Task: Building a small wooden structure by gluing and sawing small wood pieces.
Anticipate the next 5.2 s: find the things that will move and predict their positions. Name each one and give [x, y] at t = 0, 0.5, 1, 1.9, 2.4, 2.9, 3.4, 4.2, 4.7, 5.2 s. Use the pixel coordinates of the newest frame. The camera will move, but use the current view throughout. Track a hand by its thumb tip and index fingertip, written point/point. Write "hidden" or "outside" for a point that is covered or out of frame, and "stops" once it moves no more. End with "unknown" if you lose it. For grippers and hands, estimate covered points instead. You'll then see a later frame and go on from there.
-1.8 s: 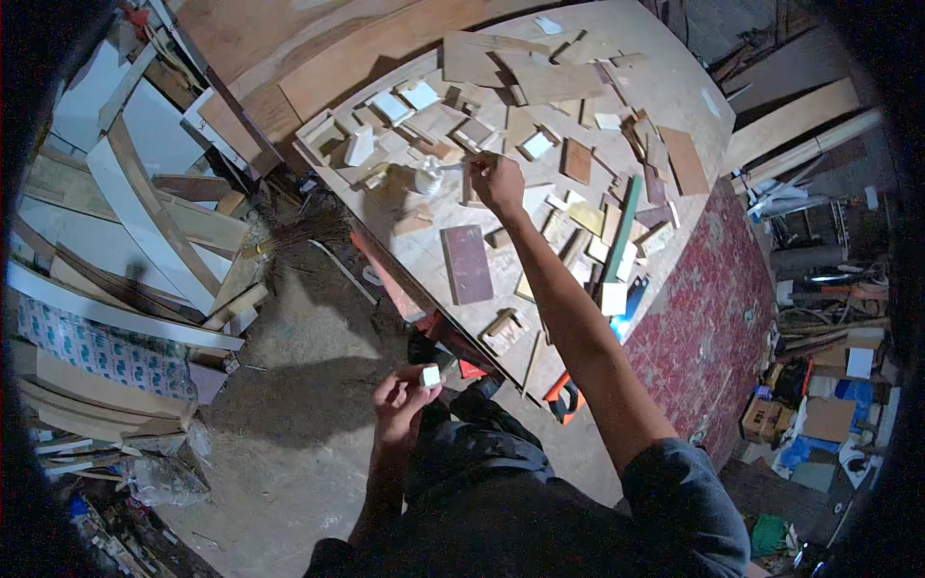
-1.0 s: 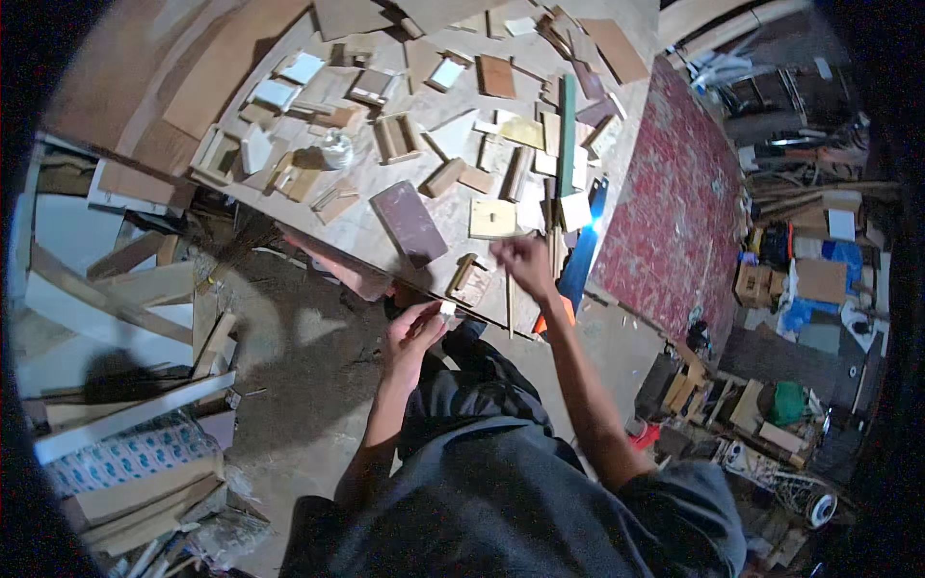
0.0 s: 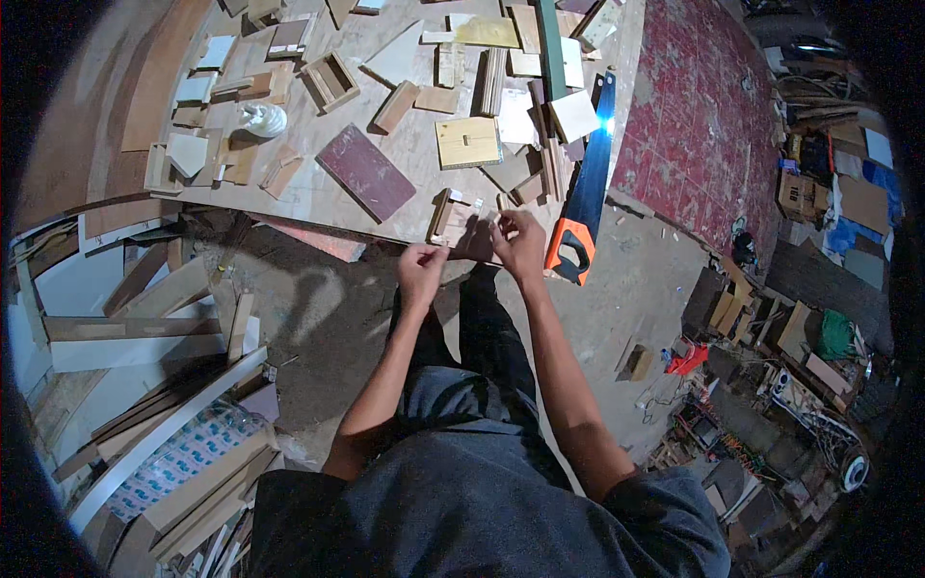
small wooden block: [497, 221] [490, 210] [483, 203] stops
thin wooden strip: [500, 207] hidden hidden hidden hidden hidden hidden [515, 228] [513, 215] [499, 209]
left hand: [446, 247]/[436, 251] [361, 218]/[362, 240] [370, 208]/[376, 212] [440, 200]/[429, 195] [451, 209]/[441, 203] [451, 208]/[439, 202] [455, 207]/[446, 203] [444, 249]/[428, 238] [411, 285]/[398, 279] [405, 297]/[396, 288]
right hand: [494, 226]/[502, 213] [489, 215]/[493, 201] [486, 216]/[487, 197] [486, 204]/[489, 195] [484, 200]/[485, 198] [483, 198]/[485, 199] [484, 198]/[489, 197] [516, 244]/[525, 238] [521, 236]/[528, 231] [506, 231]/[510, 225]

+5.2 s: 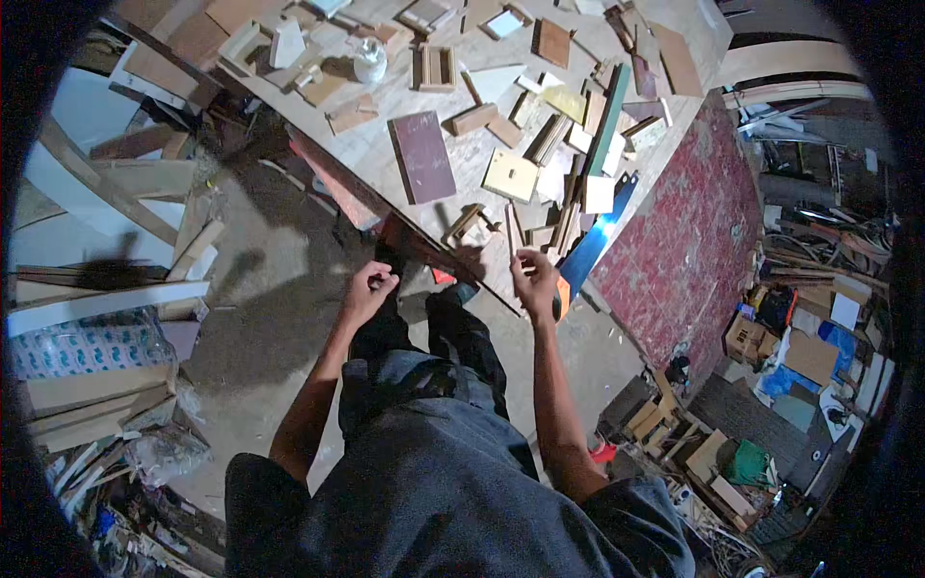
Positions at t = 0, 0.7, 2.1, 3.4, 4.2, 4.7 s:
thin wooden strip: [513, 237] [471, 258] [469, 259] [452, 256] stops
left hand: [397, 279]/[391, 269] [454, 245]/[465, 226] [427, 226]/[430, 229] [451, 223]/[444, 216] [449, 225]/[441, 218] [444, 235]/[428, 232]
right hand: [512, 258]/[516, 255] [499, 303]/[500, 293] [448, 287]/[450, 290] [444, 266]/[442, 269] stops

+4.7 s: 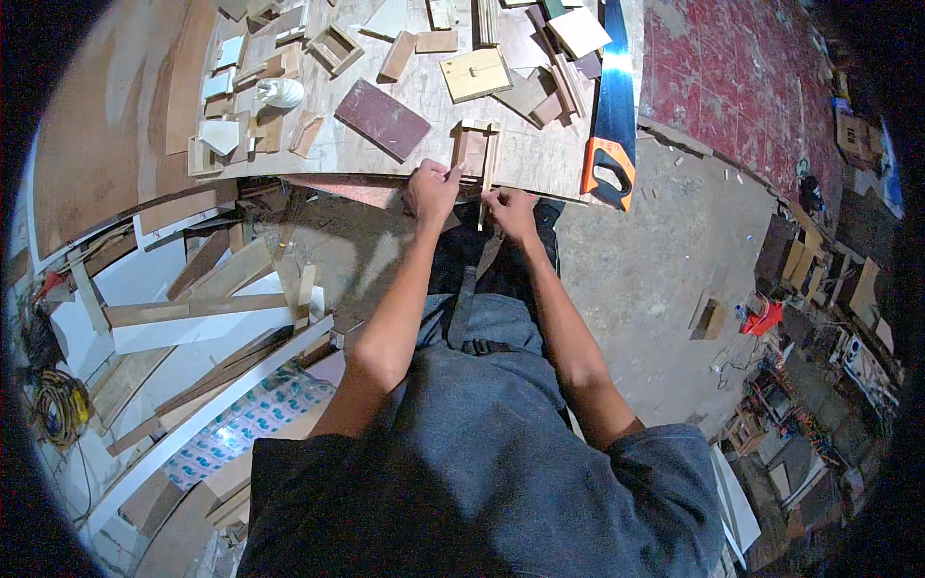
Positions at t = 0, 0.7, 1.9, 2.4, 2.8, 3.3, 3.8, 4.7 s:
thin wooden strip: [486, 178] [489, 171] [488, 175] [489, 174] [486, 173] [462, 173] [465, 176] [470, 179]
left hand: [459, 168]/[444, 174] [488, 169]/[484, 164] [438, 175]/[431, 182] [457, 170]/[443, 170] [467, 170]/[461, 168] [464, 162]/[452, 156] stops
right hand: [482, 194]/[486, 202] [482, 196]/[491, 202] [481, 194]/[494, 198] [481, 193]/[494, 197] [480, 195]/[491, 199] [463, 194]/[472, 198] stops

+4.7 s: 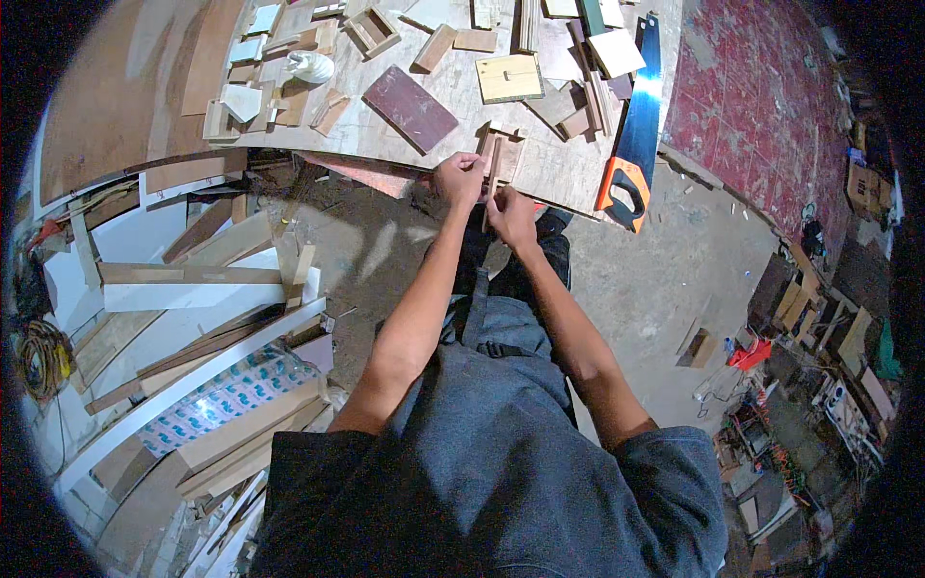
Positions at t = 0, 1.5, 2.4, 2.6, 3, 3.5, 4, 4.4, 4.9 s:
thin wooden strip: [491, 181] [509, 182] [509, 184] [509, 185] [512, 181] [515, 174] [506, 175] [563, 215] [601, 217]
left hand: [485, 158]/[479, 157] [477, 165]/[465, 165] [514, 188]/[500, 202] [517, 183]/[505, 196] [512, 173]/[498, 183] [513, 174]/[498, 181] [503, 176]/[499, 189] [559, 216]/[554, 225] [595, 208]/[598, 211]
right hand: [488, 198]/[498, 198] [507, 195]/[510, 199] [513, 191]/[513, 198] [521, 185]/[519, 197] [536, 182]/[534, 195] [562, 193]/[559, 207] [615, 192]/[619, 196] [581, 206]/[577, 214] [606, 190]/[598, 198]

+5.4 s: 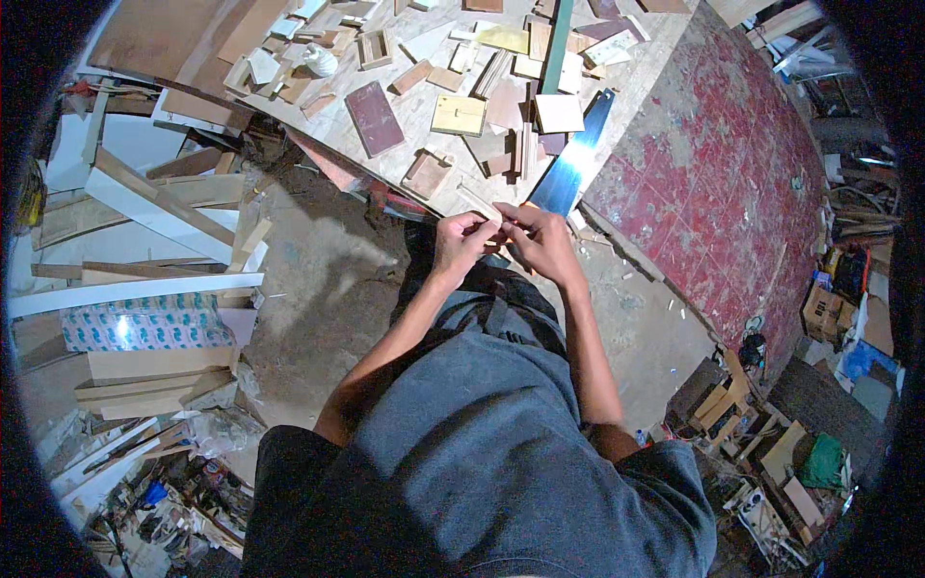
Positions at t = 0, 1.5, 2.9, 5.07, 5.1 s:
thin wooden strip: [488, 215] [512, 246] [549, 237] [535, 246] [537, 246]
hand saw with orange handle: [567, 171] [567, 171] [623, 260] [599, 246] [600, 246]
left hand: [496, 223]/[500, 223] [492, 250]/[490, 246] [533, 231]/[533, 225] [551, 229]/[553, 223] [551, 229]/[553, 223]
right hand: [506, 227]/[501, 206] [548, 234]/[544, 230] [589, 303]/[587, 306] [574, 282]/[577, 286] [574, 281]/[577, 285]

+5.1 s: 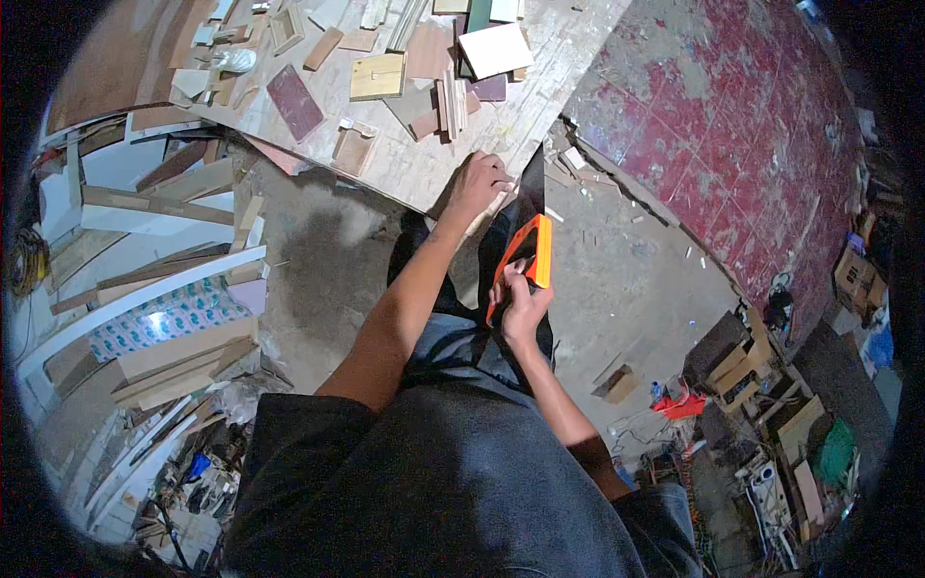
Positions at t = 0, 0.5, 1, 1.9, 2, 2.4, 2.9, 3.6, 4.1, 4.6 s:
thin wooden strip: [491, 208] [495, 206] [496, 211] [501, 203] [499, 202] [496, 204] [500, 201] [503, 200] [507, 196] [501, 204]
hand saw with orange handle: [529, 225] [521, 223] [514, 223] [513, 221] [513, 219] [523, 207] [528, 197] [535, 192] [539, 196] [522, 193]
left hand: [507, 187]/[510, 180] [509, 187]/[511, 183] [504, 183]/[509, 181] [517, 148]/[531, 127] [518, 147]/[529, 128] [517, 143]/[522, 130] stops
right hand: [509, 264]/[515, 268] [500, 262]/[507, 266] [488, 262]/[493, 267] [482, 267]/[488, 271] [483, 266]/[490, 272] [503, 234]/[496, 252] [512, 221]/[503, 246] [516, 214]/[509, 242] [535, 209]/[528, 236] [498, 212]/[491, 236]

